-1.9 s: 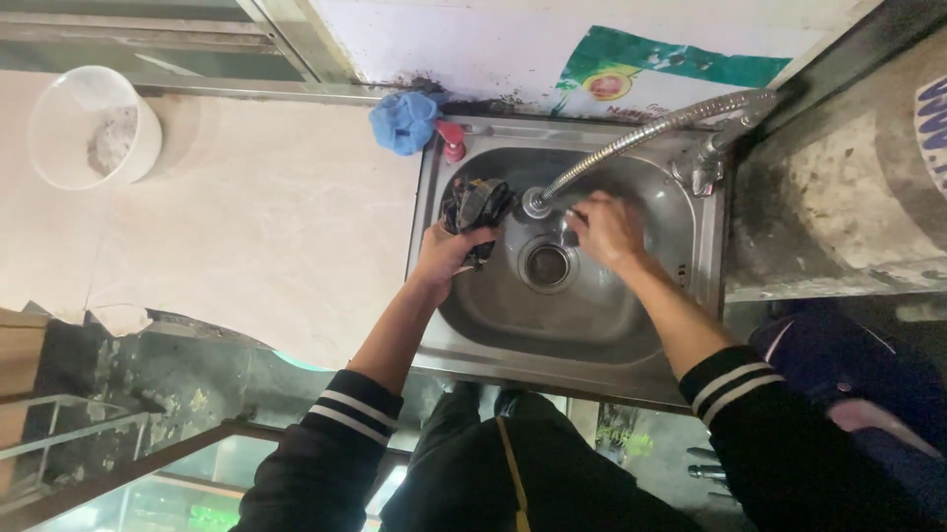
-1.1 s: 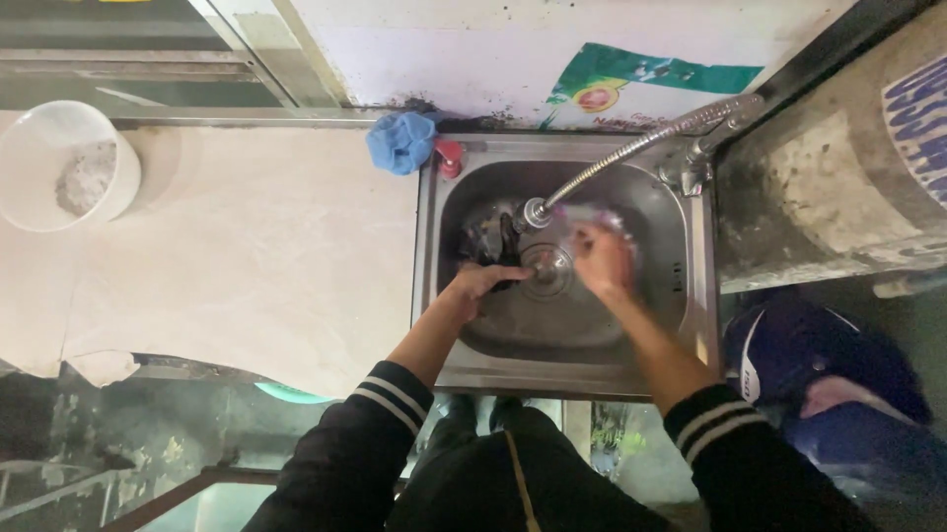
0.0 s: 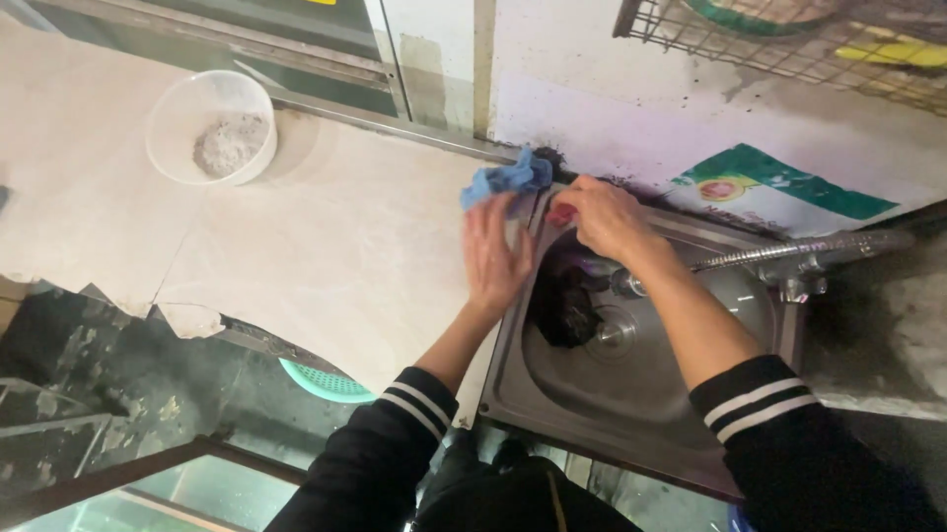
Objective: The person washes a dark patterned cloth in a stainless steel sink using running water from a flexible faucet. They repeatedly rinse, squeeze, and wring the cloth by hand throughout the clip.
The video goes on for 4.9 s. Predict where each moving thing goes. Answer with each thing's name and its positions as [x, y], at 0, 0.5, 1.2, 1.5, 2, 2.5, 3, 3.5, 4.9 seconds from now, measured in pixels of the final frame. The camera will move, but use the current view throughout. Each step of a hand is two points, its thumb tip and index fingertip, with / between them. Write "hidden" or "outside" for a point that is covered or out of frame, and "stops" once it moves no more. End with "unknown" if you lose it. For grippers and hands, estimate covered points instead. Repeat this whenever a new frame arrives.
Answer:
left hand: [520, 228]/[505, 187] [567, 228]/[563, 200] [567, 221]/[562, 201] [567, 225]/[561, 204] [566, 227]/[558, 206] [566, 227]/[557, 205] [564, 230]/[553, 215] [564, 226]/[557, 202] [554, 278]/[556, 294]
right hand: [569, 213]/[557, 205] [570, 201]/[565, 189] [569, 211]/[577, 196] [576, 208]/[576, 190] [551, 160]/[578, 178] [551, 188]/[566, 184] [543, 162]/[561, 184] [575, 296]/[587, 309] [569, 283]/[569, 272]

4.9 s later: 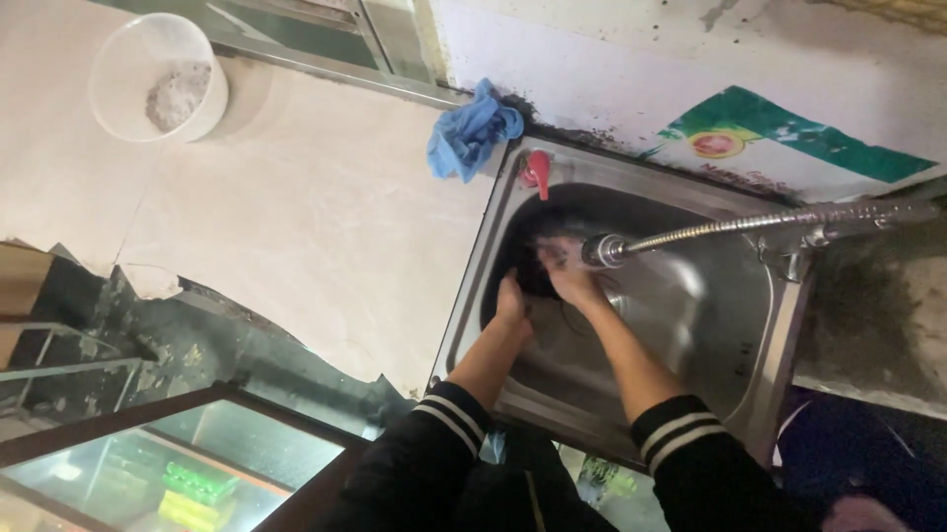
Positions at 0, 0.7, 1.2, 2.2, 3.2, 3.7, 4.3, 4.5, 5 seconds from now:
dark patterned cloth: [531, 269] [566, 285] [551, 296] [579, 302] [568, 271] [562, 282] [556, 259] [556, 259] [542, 342]
flexible metal faucet spout: [737, 225] [737, 225] [737, 225] [737, 225] [737, 225] [737, 225] [747, 237] [743, 262] [749, 199]
left hand: [525, 249]/[532, 265] [548, 256]/[550, 266] [540, 265]/[538, 275] [571, 255]/[564, 254] [576, 234]/[576, 234] [572, 229]/[561, 240] [650, 305]/[653, 266] [635, 308]/[642, 287] [627, 210]/[643, 184]
right hand: [549, 254]/[551, 242] [574, 239]/[581, 246] [571, 261]/[577, 267] [601, 301]/[616, 271] [759, 262]/[791, 264] [756, 261]/[807, 262] [811, 252]/[803, 265] [718, 297]/[735, 290] [539, 301]/[552, 315]

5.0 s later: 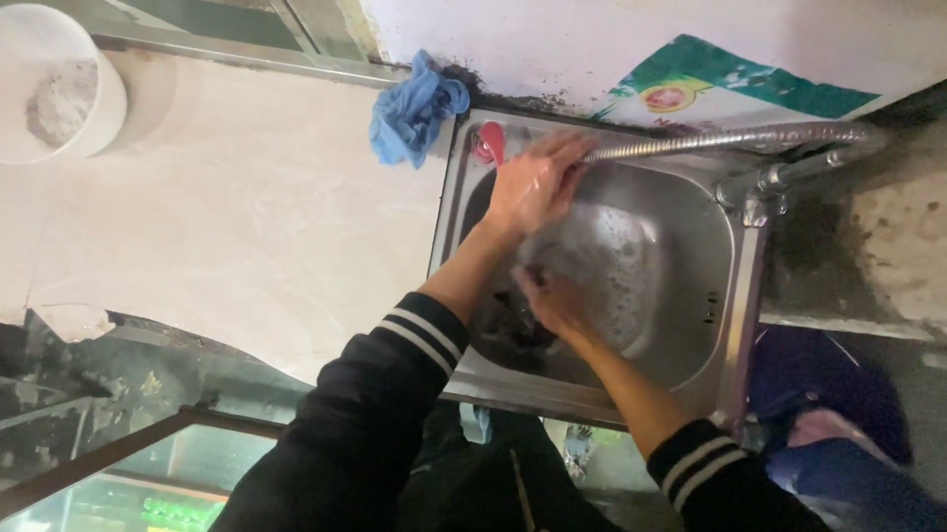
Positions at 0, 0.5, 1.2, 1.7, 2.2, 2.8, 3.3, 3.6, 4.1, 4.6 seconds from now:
dark patterned cloth: [516, 321] [600, 250] [552, 252] [520, 246] [506, 205] [504, 227] [519, 220] [546, 244] [514, 263] [563, 244]
flexible metal faucet spout: [703, 140] [696, 109] stops
left hand: [585, 170]/[597, 140] [565, 185]/[566, 130] [491, 221]/[478, 193] [485, 222]/[474, 199] [485, 225]/[468, 202] [493, 224]/[475, 201] [495, 222]/[475, 197] [501, 228]/[477, 201] [498, 230]/[478, 206] [499, 229]/[482, 208]
right hand: [507, 274]/[523, 285] [535, 297]/[540, 244] [571, 246]/[590, 219] [555, 243]/[562, 197] [529, 187]/[518, 184] [483, 288]/[486, 239] [548, 189]/[537, 186] [521, 267]/[550, 225] [523, 241]/[533, 252] [590, 241]/[608, 240]

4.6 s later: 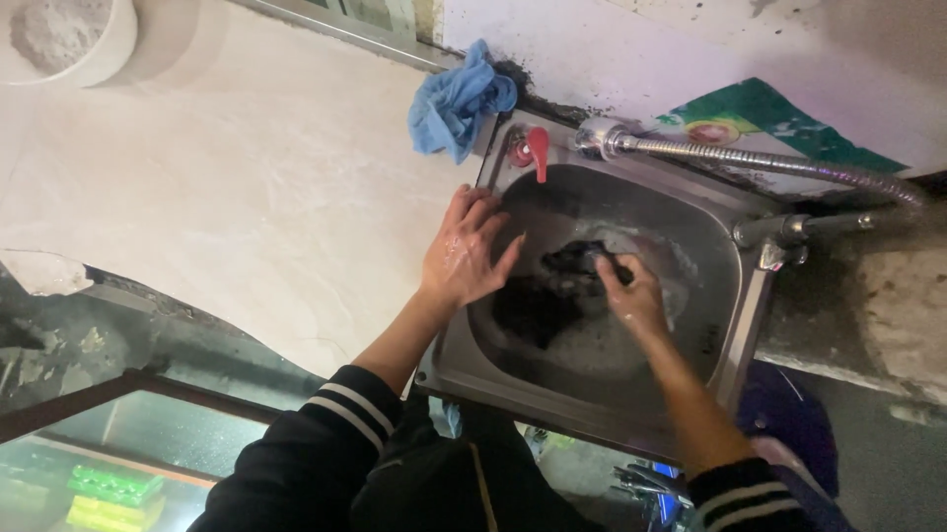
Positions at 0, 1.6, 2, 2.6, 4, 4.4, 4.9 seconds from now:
dark patterned cloth: [580, 266] [553, 228] [531, 220] [545, 228] [547, 264] [552, 268] [625, 262]
second dark patterned cloth: [533, 310] hidden hidden hidden [661, 274] [616, 275] hidden
left hand: [527, 243]/[510, 218] [530, 247]/[508, 220] [530, 243]/[507, 218] [537, 238]/[512, 212] [549, 292]/[557, 275] [567, 251]/[562, 249] [616, 238]/[655, 188]
right hand: [598, 265]/[613, 266] [497, 269]/[513, 228] [544, 198]/[546, 200] [487, 246]/[495, 198] [631, 300]/[643, 270] [600, 252]/[598, 278] [632, 260]/[656, 229]

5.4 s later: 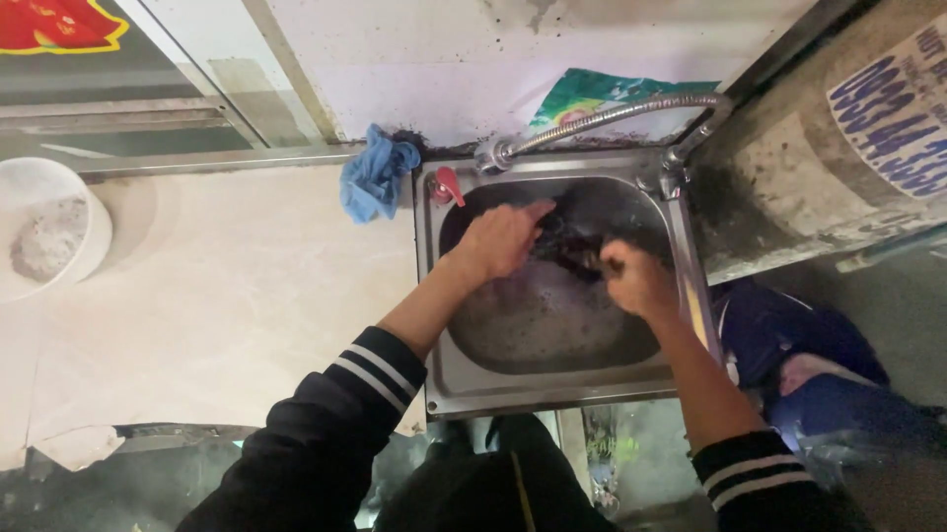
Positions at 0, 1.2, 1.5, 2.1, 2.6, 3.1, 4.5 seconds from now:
dark patterned cloth: [570, 247] [482, 252] [503, 264] [516, 300] [494, 246] [490, 252] [555, 270]
second dark patterned cloth: hidden [541, 255] [563, 284] [548, 310] [564, 241] [538, 242] [593, 322]
left hand: [535, 231]/[544, 211] [516, 234]/[504, 220] [502, 274]/[493, 258] [532, 325]/[526, 301] [503, 266]/[505, 238] [506, 234]/[502, 244] [537, 240]/[526, 265]
right hand: [602, 273]/[602, 256] [525, 236]/[527, 234] [569, 275]/[571, 249] [552, 327]/[540, 302] [524, 271]/[532, 234] [511, 226]/[511, 224] [600, 226]/[600, 221]

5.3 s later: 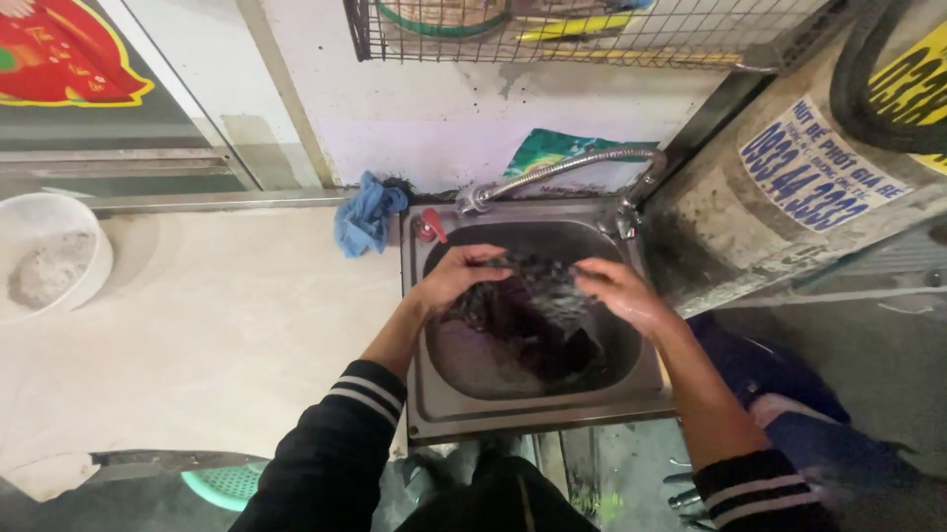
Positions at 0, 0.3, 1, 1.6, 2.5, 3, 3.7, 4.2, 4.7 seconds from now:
dark patterned cloth: [525, 290] [506, 291] [510, 260] [516, 320] [490, 302] [494, 309] [508, 298] [486, 292] [482, 297]
left hand: [521, 275]/[518, 257] [530, 294]/[534, 271] [478, 281]/[473, 277] [508, 316]/[506, 311] [493, 291]/[496, 310] [503, 303]/[497, 313] [533, 295]/[514, 281] [496, 288]/[489, 289] [501, 277]/[512, 287]
right hand: [579, 273]/[581, 248] [531, 290]/[530, 268] [546, 285]/[554, 279] [520, 298]/[518, 301] [508, 281]/[516, 300] [513, 292]/[516, 303] [527, 264]/[528, 260] [531, 299]/[527, 280] [507, 302]/[509, 302]

